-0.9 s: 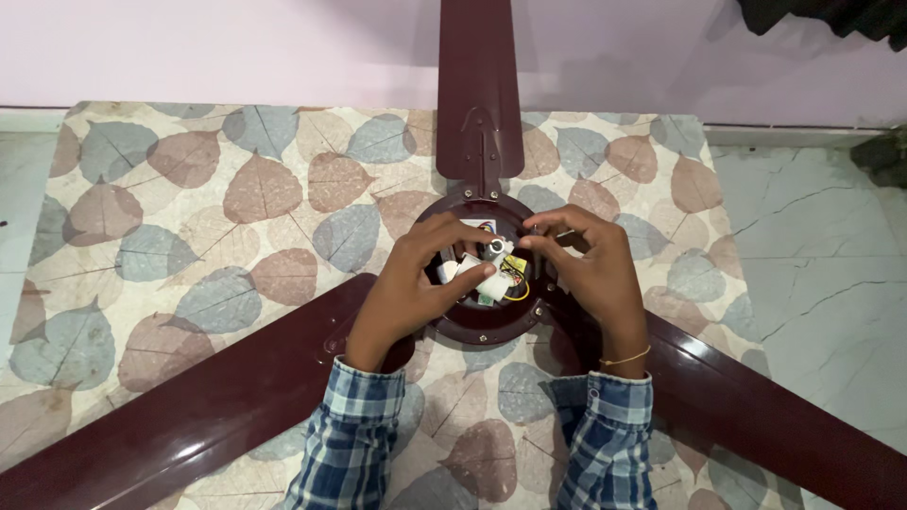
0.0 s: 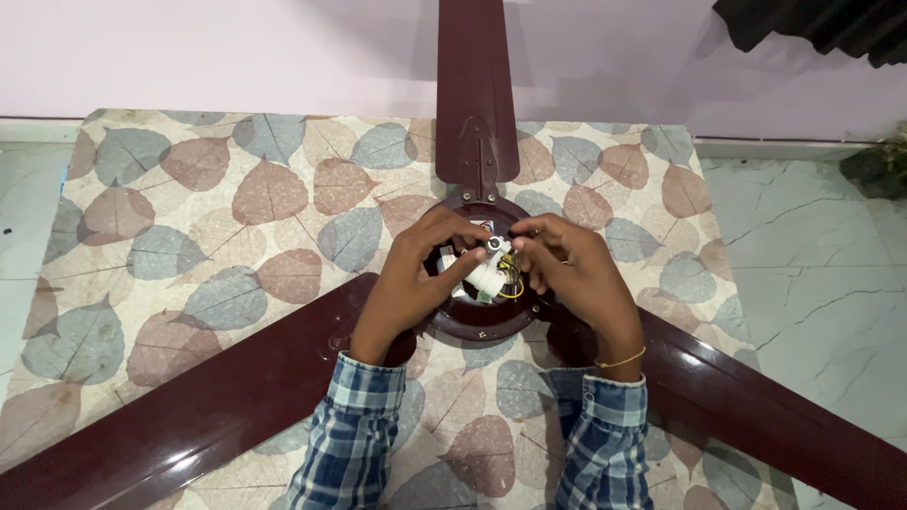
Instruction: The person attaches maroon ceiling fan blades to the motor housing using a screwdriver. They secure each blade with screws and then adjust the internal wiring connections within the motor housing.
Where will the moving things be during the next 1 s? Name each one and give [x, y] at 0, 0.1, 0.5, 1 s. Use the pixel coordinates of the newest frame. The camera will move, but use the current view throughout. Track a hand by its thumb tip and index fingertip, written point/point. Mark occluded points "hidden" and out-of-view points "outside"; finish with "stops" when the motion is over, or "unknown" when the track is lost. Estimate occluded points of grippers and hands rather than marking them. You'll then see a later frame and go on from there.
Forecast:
left hand: [488, 257]/[488, 236] [485, 251]/[486, 238] [394, 203]/[419, 267] [386, 201]/[399, 269]
right hand: [519, 245]/[511, 235] [527, 232]/[514, 237] [593, 202]/[549, 269] [596, 202]/[537, 274]

